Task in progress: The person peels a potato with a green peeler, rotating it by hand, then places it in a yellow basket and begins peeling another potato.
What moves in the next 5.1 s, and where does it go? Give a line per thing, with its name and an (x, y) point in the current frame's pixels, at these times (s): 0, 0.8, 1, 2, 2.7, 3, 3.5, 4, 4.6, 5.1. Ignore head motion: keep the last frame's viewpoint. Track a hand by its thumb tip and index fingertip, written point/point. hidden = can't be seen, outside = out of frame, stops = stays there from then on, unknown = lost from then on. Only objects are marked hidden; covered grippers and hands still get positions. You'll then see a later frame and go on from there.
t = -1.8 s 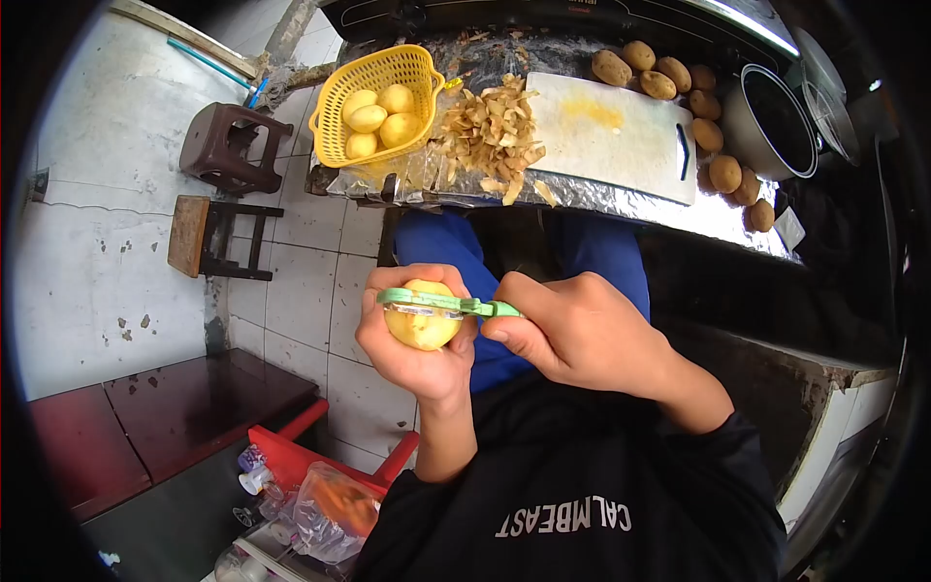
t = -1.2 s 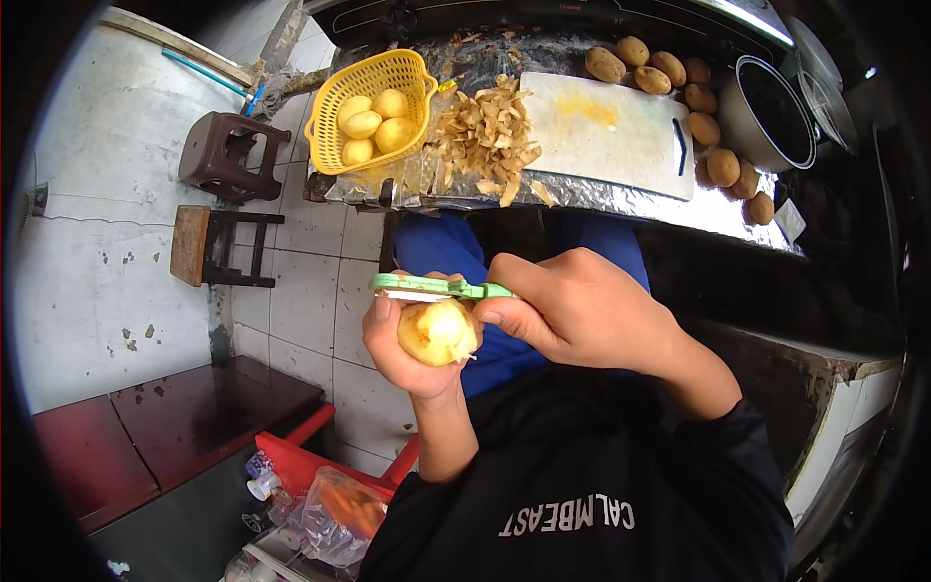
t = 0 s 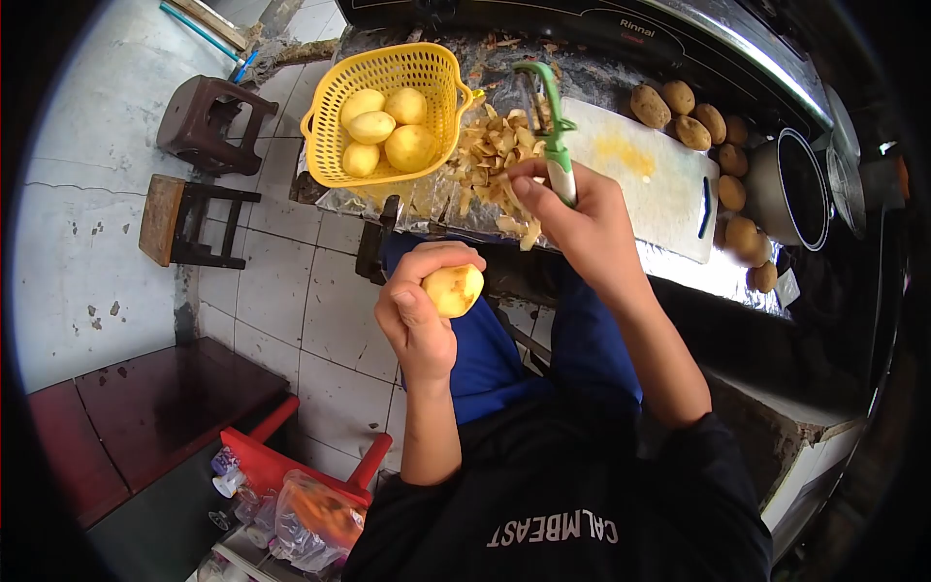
green vegetable peeler: (554, 138) (552, 217) (573, 261) (506, 392) (507, 410) (475, 438) (465, 451) (476, 442) (520, 398) (535, 120)
peeled yellow potato: (451, 290) (495, 299) (476, 330) (470, 409) (456, 417) (437, 436) (435, 455) (456, 449) (494, 402) (438, 303)
left hand: (395, 293)/(459, 250) (447, 295)/(487, 217) (399, 309)/(483, 270) (390, 392)/(449, 344) (384, 458)/(473, 359) (366, 430)/(451, 399) (391, 482)/(460, 435) (385, 426)/(486, 435) (431, 364)/(516, 376) (395, 273)/(457, 286)
right hand: (519, 185)/(523, 193) (516, 319)/(507, 264) (561, 344)/(566, 294) (545, 436)/(567, 404) (550, 446)/(576, 414) (520, 469)/(539, 437) (510, 480)/(523, 446) (522, 481)/(549, 442) (565, 424)/(601, 396) (560, 152)/(577, 151)

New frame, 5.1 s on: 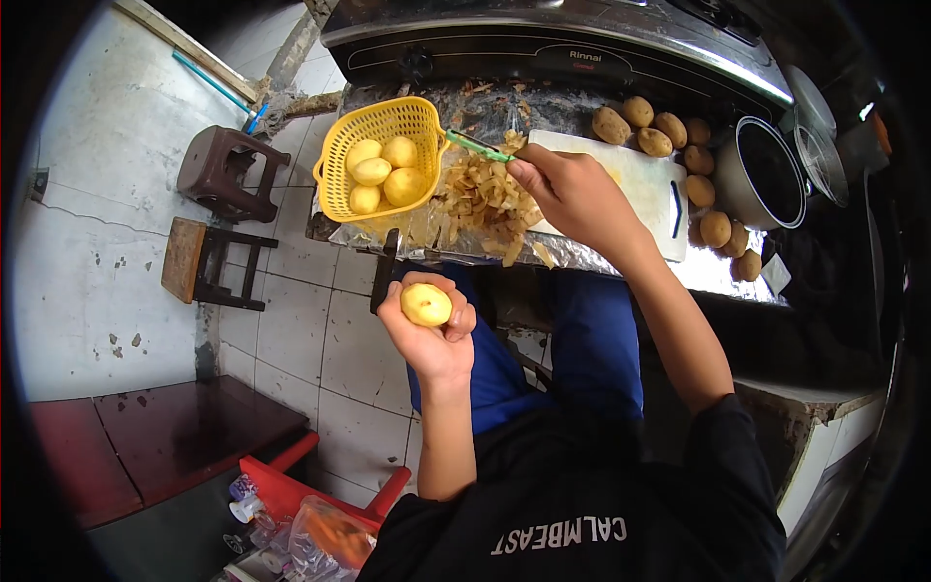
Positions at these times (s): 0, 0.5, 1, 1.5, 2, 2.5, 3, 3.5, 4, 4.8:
green vegetable peeler: (492, 151) (474, 213) (440, 347) (412, 380) (412, 411) (415, 427) (431, 337) (493, 150) (529, 166) (683, 291)
peeled yellow potato: (425, 304) (418, 307) (424, 334) (397, 371) (386, 434) (377, 442) (397, 359) (349, 269) (336, 188) (342, 194)
left hand: (389, 281)/(439, 289) (368, 290)/(423, 292) (362, 321)/(431, 319) (337, 379)/(392, 342) (362, 469)/(367, 392) (377, 454)/(372, 418) (324, 336)/(388, 340) (303, 248)/(357, 236) (313, 173)/(326, 177) (590, 134)/(578, 106)
right hand: (514, 174)/(530, 171) (502, 240)/(516, 241) (478, 375)/(495, 354) (452, 411)/(454, 384) (452, 456)/(445, 430) (462, 464)/(466, 427) (472, 375)/(494, 349) (509, 169)/(521, 194) (547, 186)/(553, 210) (686, 309)/(664, 315)

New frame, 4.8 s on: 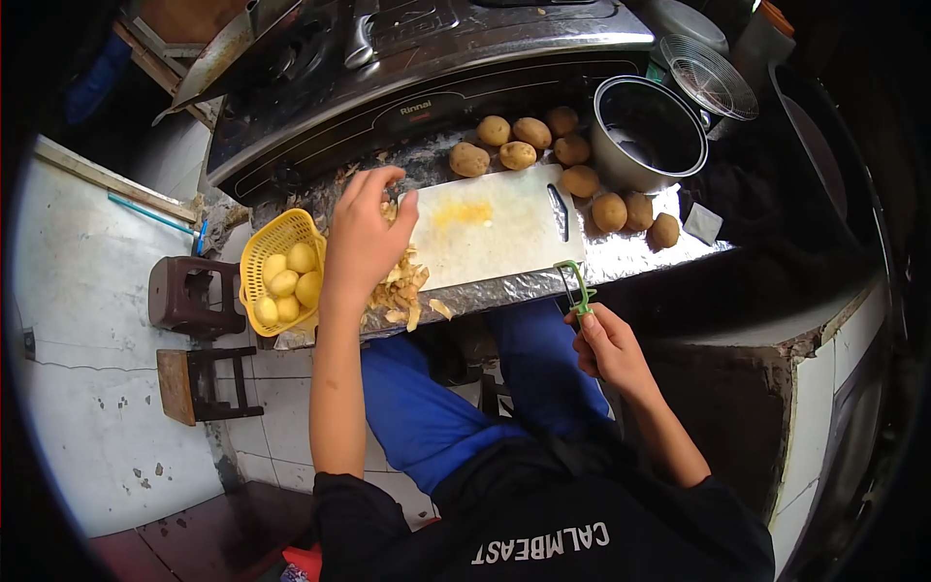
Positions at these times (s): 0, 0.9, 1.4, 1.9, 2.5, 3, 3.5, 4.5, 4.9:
green vegetable peeler: (577, 295) (502, 303) (376, 377) (363, 387) (367, 381) (359, 372) (333, 274) (319, 355) (302, 382)
oval brown-skinned potato: (468, 160) (454, 295) (375, 359) (348, 375) (346, 392) (362, 395) (346, 314) (325, 330) (315, 364)
left hand: (413, 198)/(399, 174) (419, 286)/(451, 247) (334, 375)/(345, 327) (309, 387)/(316, 345) (304, 403)/(312, 357) (310, 399)/(324, 358) (305, 310)/(326, 279) (283, 350)/(300, 304) (274, 375)/(285, 333)
right hand: (585, 313)/(568, 325) (514, 343)/(524, 330) (396, 408)/(422, 394) (382, 413)/(409, 399) (393, 409)/(419, 395) (385, 404)/(414, 387) (354, 294)/(378, 289) (342, 380)/(365, 359) (329, 411)/(357, 394)

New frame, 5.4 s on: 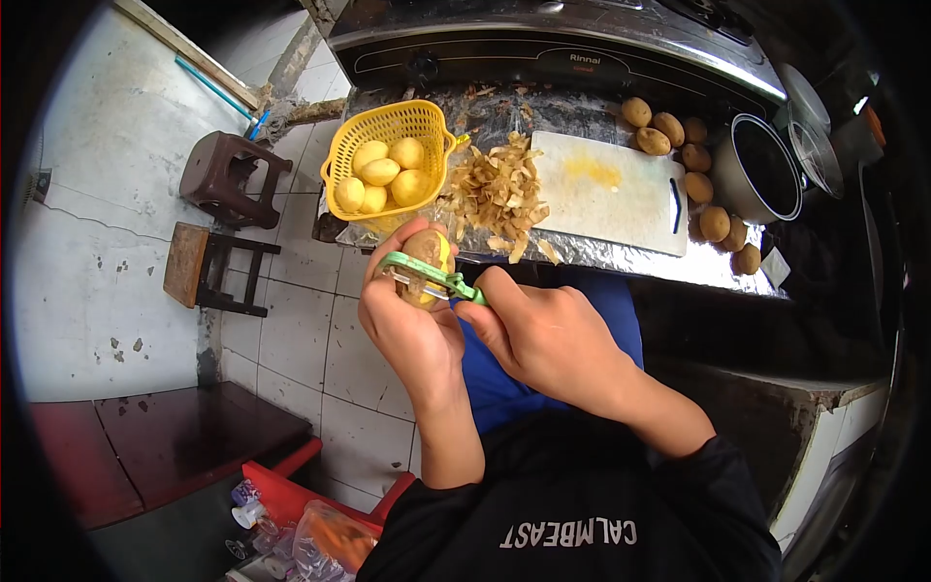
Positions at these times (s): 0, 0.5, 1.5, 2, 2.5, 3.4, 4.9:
green vegetable peeler: (441, 279) (459, 259) (472, 201) (481, 178) (490, 152) (492, 197) (472, 241)
oval brown-skinned potato: (425, 266) (434, 283) (455, 211) (446, 215) (440, 210) (451, 211) (433, 247)
left hand: (380, 263)/(411, 221) (393, 271)/(424, 229) (420, 198)/(455, 164) (401, 206)/(435, 168) (405, 200)/(438, 169) (412, 197)/(445, 172) (401, 240)/(418, 203)
right hand: (466, 317)/(499, 307) (482, 299)/(515, 294) (493, 237)/(517, 232) (497, 217)/(522, 222) (503, 175)/(526, 176) (509, 235)/(531, 224) (488, 276)/(512, 272)

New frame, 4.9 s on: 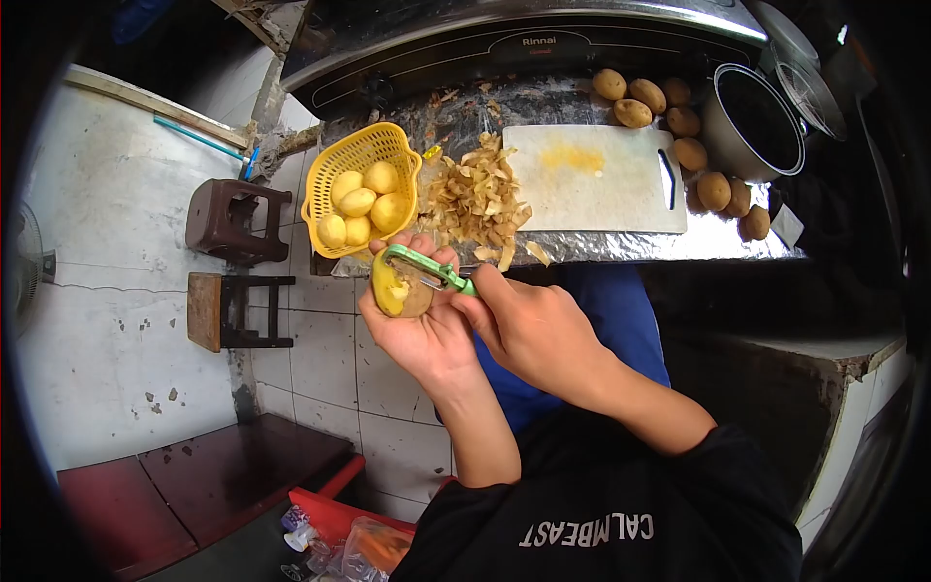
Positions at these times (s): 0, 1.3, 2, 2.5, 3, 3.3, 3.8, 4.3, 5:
green vegetable peeler: (436, 272) (477, 165) (438, 246) (437, 252) (434, 242) (430, 222) (472, 172) (481, 166) (430, 260)
oval brown-skinned potato: (402, 282) (424, 245) (418, 258) (404, 269) (401, 276) (411, 264) (411, 244) (409, 253) (410, 258)
left hand: (371, 281)/(378, 243) (388, 236)/(411, 207) (383, 251)/(402, 218) (371, 263)/(395, 227) (365, 271)/(387, 229) (379, 256)/(400, 216) (380, 235)/(399, 208) (376, 247)/(395, 218) (378, 255)/(399, 219)
right hand: (457, 306)/(485, 295) (473, 188)/(515, 187) (460, 273)/(495, 268) (458, 281)/(491, 275) (454, 271)/(487, 269) (449, 252)/(480, 256) (487, 203)/(498, 184) (500, 188)/(506, 180) (462, 286)/(457, 251)

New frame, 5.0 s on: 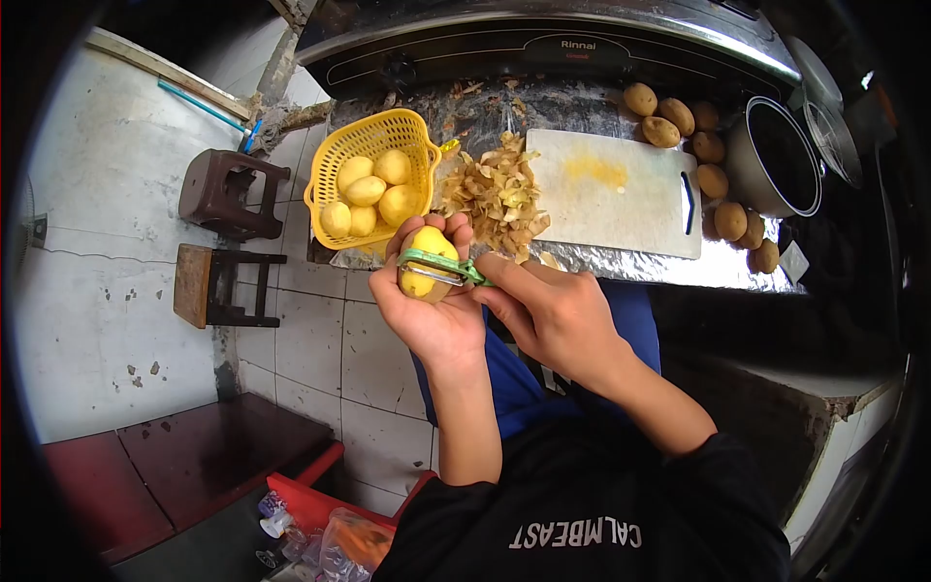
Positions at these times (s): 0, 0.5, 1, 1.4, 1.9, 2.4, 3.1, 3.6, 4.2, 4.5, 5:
green vegetable peeler: (451, 269) (444, 255) (445, 213) (445, 211) (470, 198) (456, 213) (522, 151) (481, 194) (490, 258) (502, 351) (469, 379)
oval brown-skinned potato: (426, 263) (419, 278) (431, 258) (424, 255) (427, 252) (440, 262) (430, 261) (423, 259) (478, 311) (475, 340) (447, 385)
left hand: (391, 257)/(418, 219) (377, 272)/(399, 228) (394, 250)/(418, 206) (394, 240)/(408, 201) (393, 243)/(406, 210) (404, 241)/(427, 180) (395, 244)/(423, 217) (389, 249)/(410, 214) (428, 273)/(488, 259) (420, 313)/(493, 301) (448, 376)/(458, 330)
right hand: (482, 300)/(481, 263) (476, 291)/(472, 255) (480, 255)/(481, 218) (470, 247)/(491, 243) (490, 226)/(502, 227) (488, 239)/(477, 213) (495, 196)/(492, 193) (466, 246)/(488, 223) (517, 324)/(516, 273) (539, 378)/(550, 350) (509, 410)/(531, 388)

